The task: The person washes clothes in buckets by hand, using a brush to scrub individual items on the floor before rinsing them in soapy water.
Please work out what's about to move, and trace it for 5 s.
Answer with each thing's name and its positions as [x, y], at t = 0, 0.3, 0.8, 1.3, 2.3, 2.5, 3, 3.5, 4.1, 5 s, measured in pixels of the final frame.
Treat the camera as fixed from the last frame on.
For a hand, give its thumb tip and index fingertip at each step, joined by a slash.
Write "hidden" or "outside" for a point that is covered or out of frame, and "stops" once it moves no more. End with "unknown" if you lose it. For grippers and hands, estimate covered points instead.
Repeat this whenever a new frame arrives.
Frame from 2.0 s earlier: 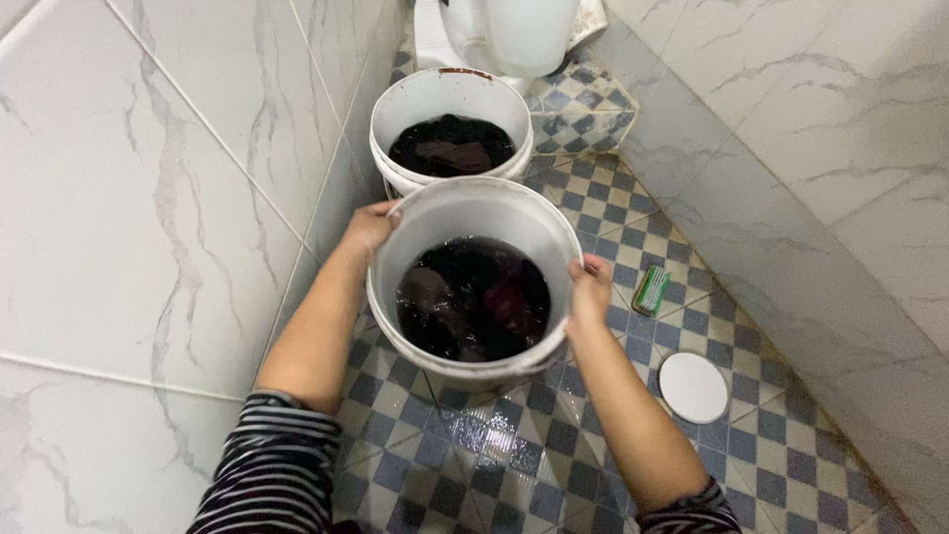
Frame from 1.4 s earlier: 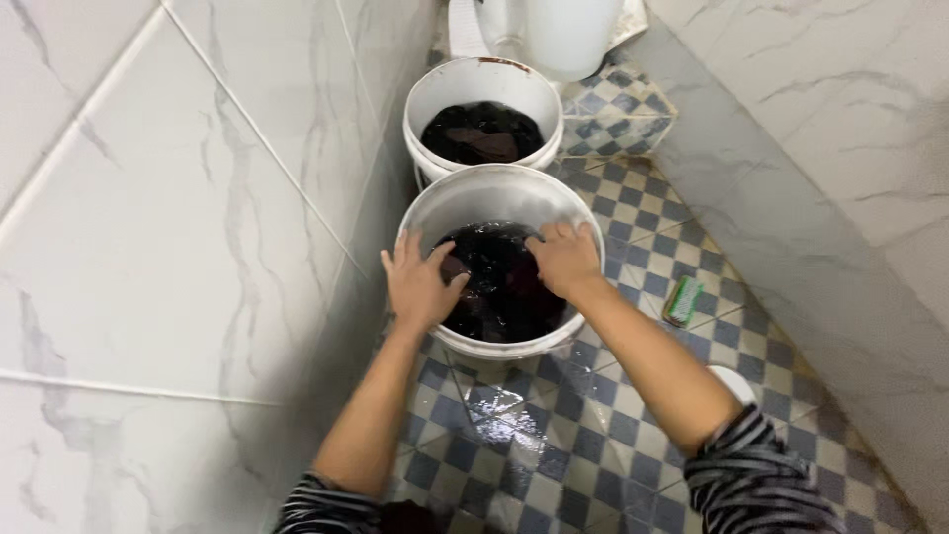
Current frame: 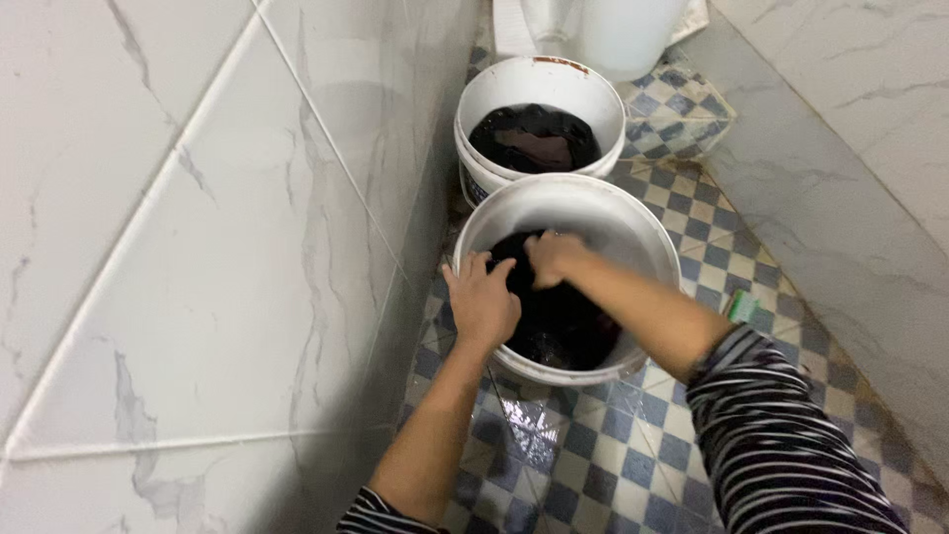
long black garment: hidden hidden hidden [550, 291] [569, 270] [625, 273] outside [624, 364] [625, 402] [623, 421]
left hand: [506, 296]/[509, 260] [507, 298]/[510, 262] [505, 293]/[511, 262] [509, 293]/[512, 263] [522, 293]/[508, 257] [546, 302]/[521, 243] [887, 330]/[857, 273] [685, 437]/[675, 410] outside/[717, 502] [630, 494]/[598, 432]
right hand: [536, 289]/[541, 259] [522, 297]/[516, 293] [507, 313]/[496, 296] [546, 289]/[550, 254] [585, 226]/[599, 226] [734, 175]/[747, 206] outside [733, 396]/[715, 400] [619, 360]/[655, 320] [681, 420]/[677, 415]

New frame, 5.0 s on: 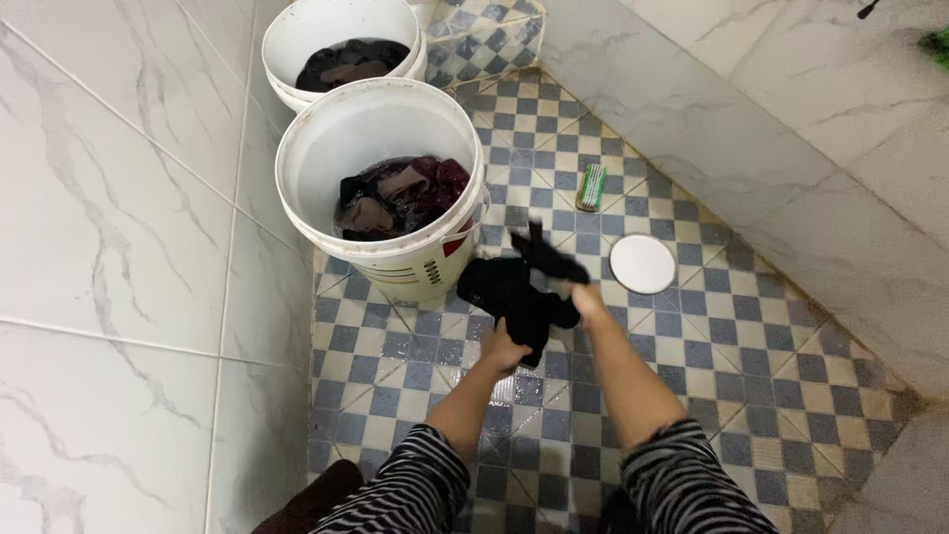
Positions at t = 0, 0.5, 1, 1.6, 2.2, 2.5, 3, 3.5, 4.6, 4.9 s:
long black garment: [519, 297] [525, 291] [544, 281] [529, 291] [547, 282] [527, 297] [513, 294] [521, 248] [519, 247] [512, 261]
green scrub brush: [590, 187] [590, 187] [590, 187] [590, 187] [590, 187] [590, 187] [590, 187] [590, 187] [622, 203] [629, 235]
left hand: [533, 350]/[502, 313] [541, 294]/[544, 290] [527, 306]/[514, 251] [496, 241]/[534, 243] [520, 300]/[498, 281] [503, 281]/[504, 258] [533, 284]/[526, 254] [535, 299]/[516, 266] [541, 315]/[517, 267] [535, 313]/[517, 272]
right hand: [560, 278]/[562, 278] [526, 334]/[543, 284] [591, 214]/[575, 240] [555, 291]/[555, 263] [598, 216]/[587, 226] [571, 267]/[570, 268] [544, 192]/[526, 199] [558, 218]/[561, 222] [608, 221]/[636, 201] [624, 243]/[643, 227]

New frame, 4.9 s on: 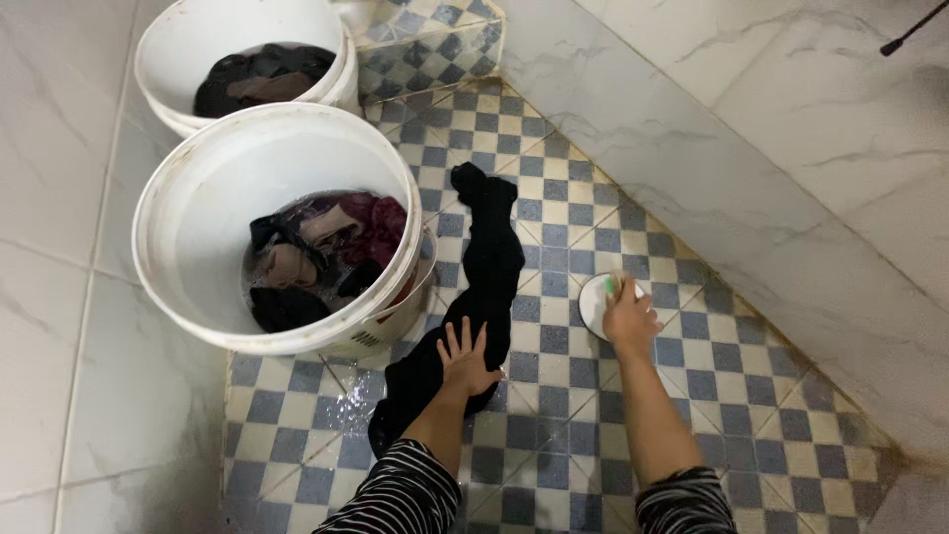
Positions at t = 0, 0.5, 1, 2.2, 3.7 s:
long black garment: [477, 309] [465, 336] [462, 338] [465, 318] [464, 335]
green scrub brush: [614, 288] [511, 283] [484, 269] [437, 354] [498, 270]
left hand: [503, 373]/[483, 322] [468, 425]/[449, 379] [463, 427]/[449, 377] [463, 423]/[451, 373] [468, 430]/[457, 372]
right hand: [607, 295]/[629, 277] [501, 295]/[498, 278] [470, 284]/[476, 267] [437, 363]/[429, 354] [498, 286]/[508, 250]

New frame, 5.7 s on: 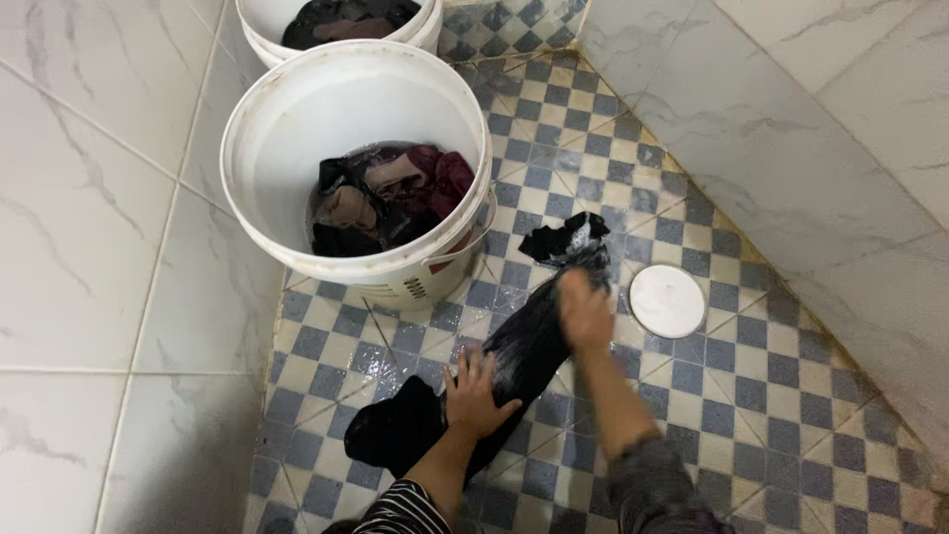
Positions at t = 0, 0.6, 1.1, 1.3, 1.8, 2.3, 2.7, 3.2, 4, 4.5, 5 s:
long black garment: [516, 353] [511, 368] [494, 332] [493, 342] [491, 339] [489, 341] [504, 331] [499, 316] [517, 351] [523, 352] [457, 392]
green scrub brush: [575, 291] [575, 269] [472, 343] [524, 285] [515, 292] [498, 312] [557, 230] [636, 242] [574, 268] [573, 252] [564, 368]
left hand: [520, 404]/[489, 351] [514, 354]/[508, 355] [509, 406]/[481, 361] [501, 404]/[482, 359] [499, 395]/[487, 357] [504, 396]/[492, 360] [510, 410]/[496, 360] [476, 353]/[449, 318] [486, 421]/[479, 413] [487, 420]/[482, 416] [545, 399]/[511, 344]
right hand: [555, 302]/[569, 292] [568, 268]/[576, 259] [486, 314]/[481, 318] [517, 293]/[517, 285] [515, 303]/[508, 285] [497, 315]/[497, 297] [526, 263]/[551, 218] [612, 247]/[648, 224] [551, 280]/[556, 261] [551, 269]/[577, 237] [557, 351]/[546, 346]

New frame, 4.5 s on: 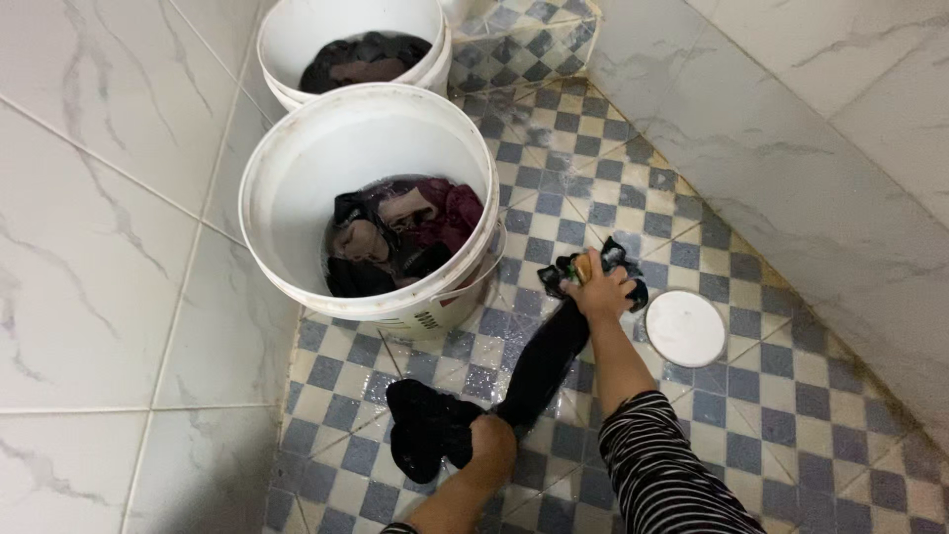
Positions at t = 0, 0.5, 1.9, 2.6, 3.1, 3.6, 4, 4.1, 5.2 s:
long black garment: [534, 371] [468, 412] [528, 355] [536, 365] [528, 401] [529, 400] [527, 401] [533, 403] [502, 350]
green scrub brush: [581, 270] [575, 387] [607, 362] [636, 358] [549, 369] [564, 327] [539, 367] [585, 319] [618, 249]
left hand: [498, 440]/[494, 435] [555, 419]/[520, 364] [505, 398]/[493, 377] [471, 439]/[469, 413] [513, 453]/[493, 403] [507, 447]/[495, 400] [509, 438]/[498, 396] [505, 440]/[494, 397] [468, 395]/[472, 357]
right hand: [560, 288]/[585, 255] [567, 370]/[557, 365] [596, 346]/[594, 345] [627, 354]/[633, 350] [539, 393]/[532, 370] [555, 336]/[556, 328] [534, 372]/[535, 361] [576, 319]/[582, 305] [613, 262]/[629, 231]

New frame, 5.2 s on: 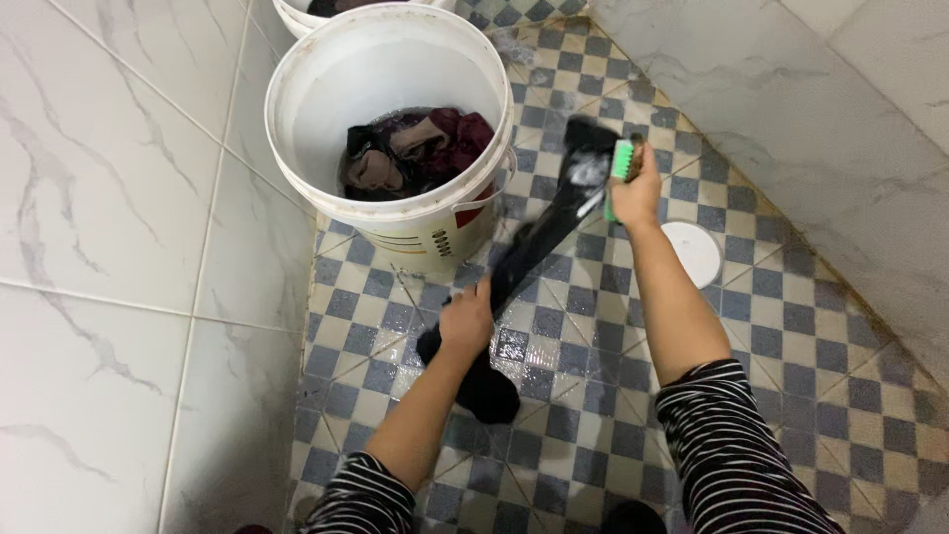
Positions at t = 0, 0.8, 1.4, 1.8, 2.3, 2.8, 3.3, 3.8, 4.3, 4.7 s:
long black garment: [512, 270] [517, 275] [516, 273] [521, 269] [515, 293] [520, 275] [513, 282] [506, 307] [511, 282] [509, 308]
green scrub brush: [621, 172] [578, 223] [547, 180] [544, 173] [542, 203] [574, 310] [638, 278] stops
left hand: [480, 311]/[484, 277] [494, 356]/[494, 314] [499, 355]/[496, 310] [499, 351]/[496, 308] [498, 353]/[495, 312] [503, 354]/[498, 310] [523, 320]/[514, 298] [516, 309]/[498, 270] [532, 297]/[505, 243] [526, 332]/[508, 291]
right hand: [616, 184]/[632, 153] [552, 228]/[565, 226] [536, 187]/[543, 183] [537, 188]/[541, 173] [530, 210]/[542, 213] [561, 320]/[566, 304] [516, 264]/[530, 244] [505, 303]/[509, 287] [539, 209]/[544, 221] [525, 257]/[535, 253]

